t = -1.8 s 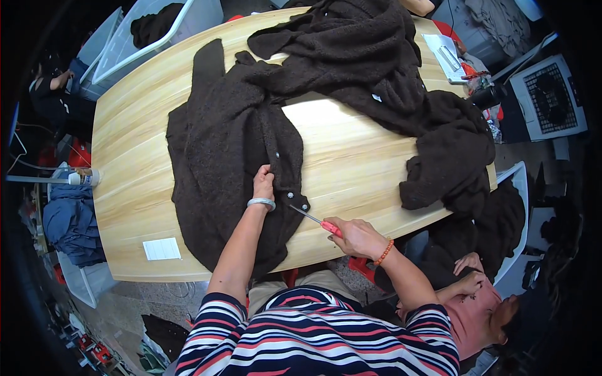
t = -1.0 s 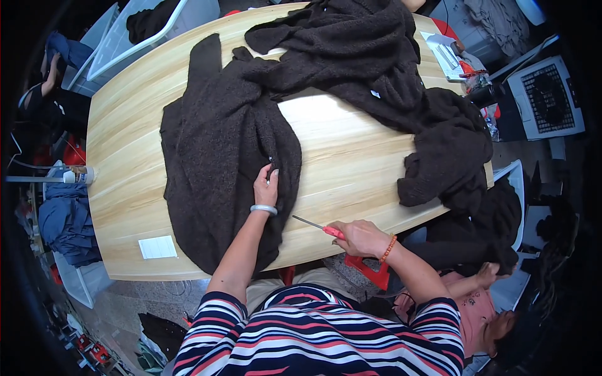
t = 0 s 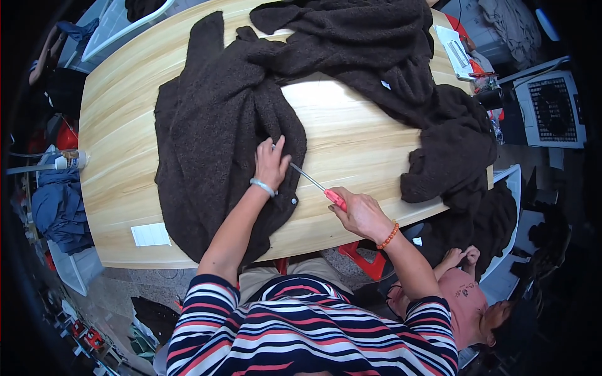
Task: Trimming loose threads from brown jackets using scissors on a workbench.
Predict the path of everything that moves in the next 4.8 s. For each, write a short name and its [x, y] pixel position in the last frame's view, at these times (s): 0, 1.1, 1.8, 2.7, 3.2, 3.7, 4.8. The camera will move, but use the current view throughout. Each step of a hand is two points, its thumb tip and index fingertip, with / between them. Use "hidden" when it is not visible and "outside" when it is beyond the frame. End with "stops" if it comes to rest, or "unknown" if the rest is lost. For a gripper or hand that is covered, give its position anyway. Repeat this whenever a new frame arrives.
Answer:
red-handled scissors: [325, 190] [331, 230] [331, 219] [289, 201] [302, 190] [405, 144] [282, 195]
brown buttoned jacket: [229, 141] [226, 153] [224, 158] [227, 163] [229, 162] [215, 164] [240, 200]
left hand: [286, 159]/[281, 139] [303, 214]/[286, 186] [300, 219]/[290, 196] [255, 253]/[232, 245] [260, 234]/[234, 200] [252, 197]/[246, 185] [215, 216]/[204, 215]
right hand: [334, 208]/[333, 194] [343, 242]/[341, 228] [339, 235]/[337, 219] [301, 217]/[298, 200] [314, 211]/[311, 195] [392, 187]/[394, 164] [296, 216]/[295, 202]

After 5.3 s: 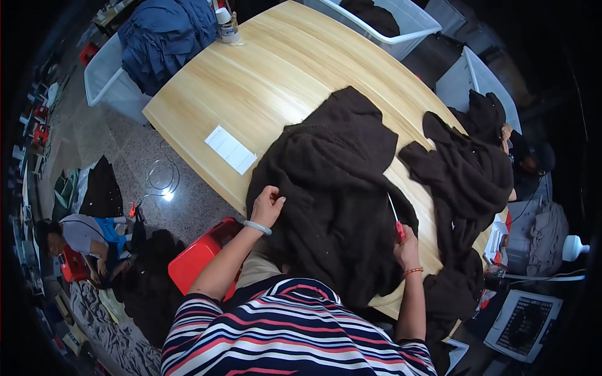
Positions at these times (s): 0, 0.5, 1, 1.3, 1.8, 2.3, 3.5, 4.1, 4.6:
red-handled scissors: [397, 222] [338, 246] [345, 262] [405, 207] [395, 218] [368, 226] [330, 193] [360, 225] [378, 235]
left hand: [284, 198]/[281, 191] [301, 209]/[303, 200] [321, 167]/[319, 163] [314, 120]/[311, 118] [342, 217]/[357, 202] [343, 216]/[353, 206] [323, 187]/[331, 173] [330, 204]/[337, 195] [346, 215]/[358, 199]
right hand: [399, 235]/[398, 228] [336, 264]/[339, 255] [340, 275]/[343, 261] [396, 228]/[401, 217] [390, 231]/[395, 227] [369, 238]/[377, 238] [333, 207]/[339, 204] [359, 237]/[364, 235] [375, 247]/[379, 239]

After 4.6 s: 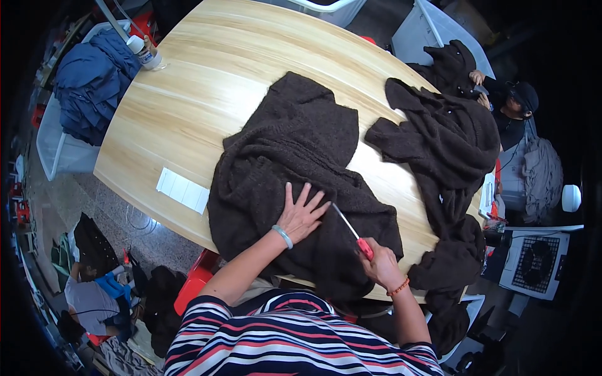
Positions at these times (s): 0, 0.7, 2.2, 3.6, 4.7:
red-handled scissors: [358, 239] [306, 228] [342, 259] hidden [384, 278]
brown buttoned jacket: [296, 209] [297, 213] [300, 219] [386, 231] [446, 264]
left hand: [320, 222]/[328, 203] [275, 177]/[274, 177] [242, 156]/[242, 149] [426, 331]/[434, 342] [301, 180]/[303, 160]
right hand: [358, 253]/[361, 243] [318, 244]/[324, 237] [346, 273]/[348, 264] [323, 211]/[328, 185] [378, 288]/[388, 275]

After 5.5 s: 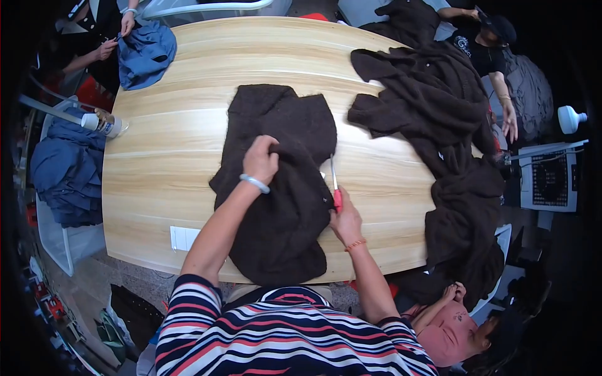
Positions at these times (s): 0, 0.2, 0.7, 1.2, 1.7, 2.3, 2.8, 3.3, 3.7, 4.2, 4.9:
red-handled scissors: [336, 189] [330, 196] [316, 214] [285, 212] [327, 235] [325, 237] [330, 241] [325, 244] [310, 244] [304, 204] [315, 225]
brown buttoned jacket: [277, 183] [261, 180] [250, 175] [250, 174] [250, 174] [250, 174] [250, 174] [250, 174] [250, 174] [256, 177] [257, 175]
left hand: [271, 151]/[274, 142] [209, 158]/[210, 145] [277, 191]/[274, 174] [263, 199]/[275, 183] [294, 220]/[297, 201] [292, 225]/[301, 207] [294, 223]/[301, 204] [284, 218]/[291, 198] [286, 219]/[294, 199] [268, 225]/[257, 217] [284, 198]/[274, 173]
right hand: [334, 210]/[343, 186] [326, 222]/[331, 191] [318, 231]/[321, 208] [294, 226]/[296, 213] [334, 248]/[333, 232] [330, 250]/[331, 240] [336, 255]/[338, 243] [327, 258]/[331, 245] [314, 257]/[317, 247] [314, 222]/[314, 210] [320, 239]/[321, 226]

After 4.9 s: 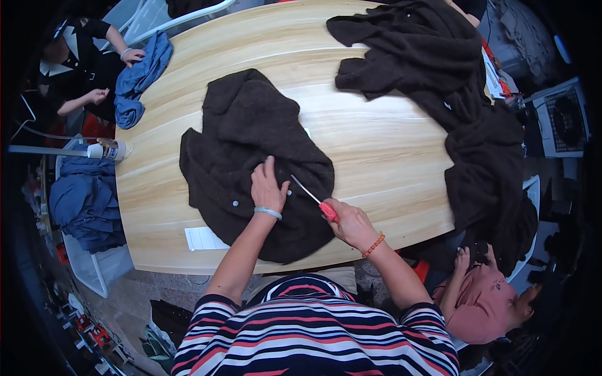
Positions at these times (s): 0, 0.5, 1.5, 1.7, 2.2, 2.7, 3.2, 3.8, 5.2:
red-handled scissors: [320, 203] [266, 141] [299, 177] [300, 180] [287, 165] [286, 157] [283, 159] [300, 174] [297, 240]
left hand: [288, 181]/[272, 159] [286, 188]/[285, 173] [297, 185]/[291, 166] [297, 184]/[291, 166] [297, 184]/[292, 166] [297, 183]/[292, 165] [296, 183]/[291, 168] [286, 176]/[278, 160] [263, 223]/[262, 204]
right hand: [328, 216]/[327, 202] [271, 155]/[270, 143] [308, 186]/[308, 175] [310, 190]/[310, 178] [298, 175]/[299, 165] [296, 169]/[297, 159] [293, 169]/[294, 160] [307, 186]/[307, 173] [314, 251]/[308, 235]

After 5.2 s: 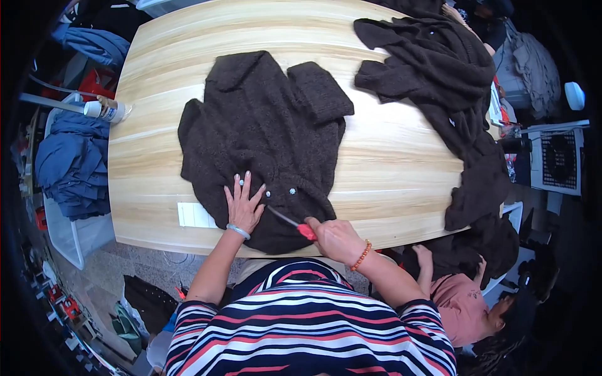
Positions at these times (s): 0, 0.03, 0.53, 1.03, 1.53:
red-handled scissors: [298, 227] [302, 223] [294, 226] [347, 217] [428, 234]
brown buttoned jacket: [262, 150] [262, 150] [262, 150] [272, 145] [477, 187]
left hand: [261, 205]/[264, 186] [262, 206]/[264, 186] [266, 208]/[269, 191] [270, 177]/[283, 161] [489, 179]/[497, 166]
right hand: [314, 239]/[310, 223] [317, 237]/[314, 221] [311, 238]/[310, 225] [350, 234]/[354, 221] [421, 241]/[426, 236]

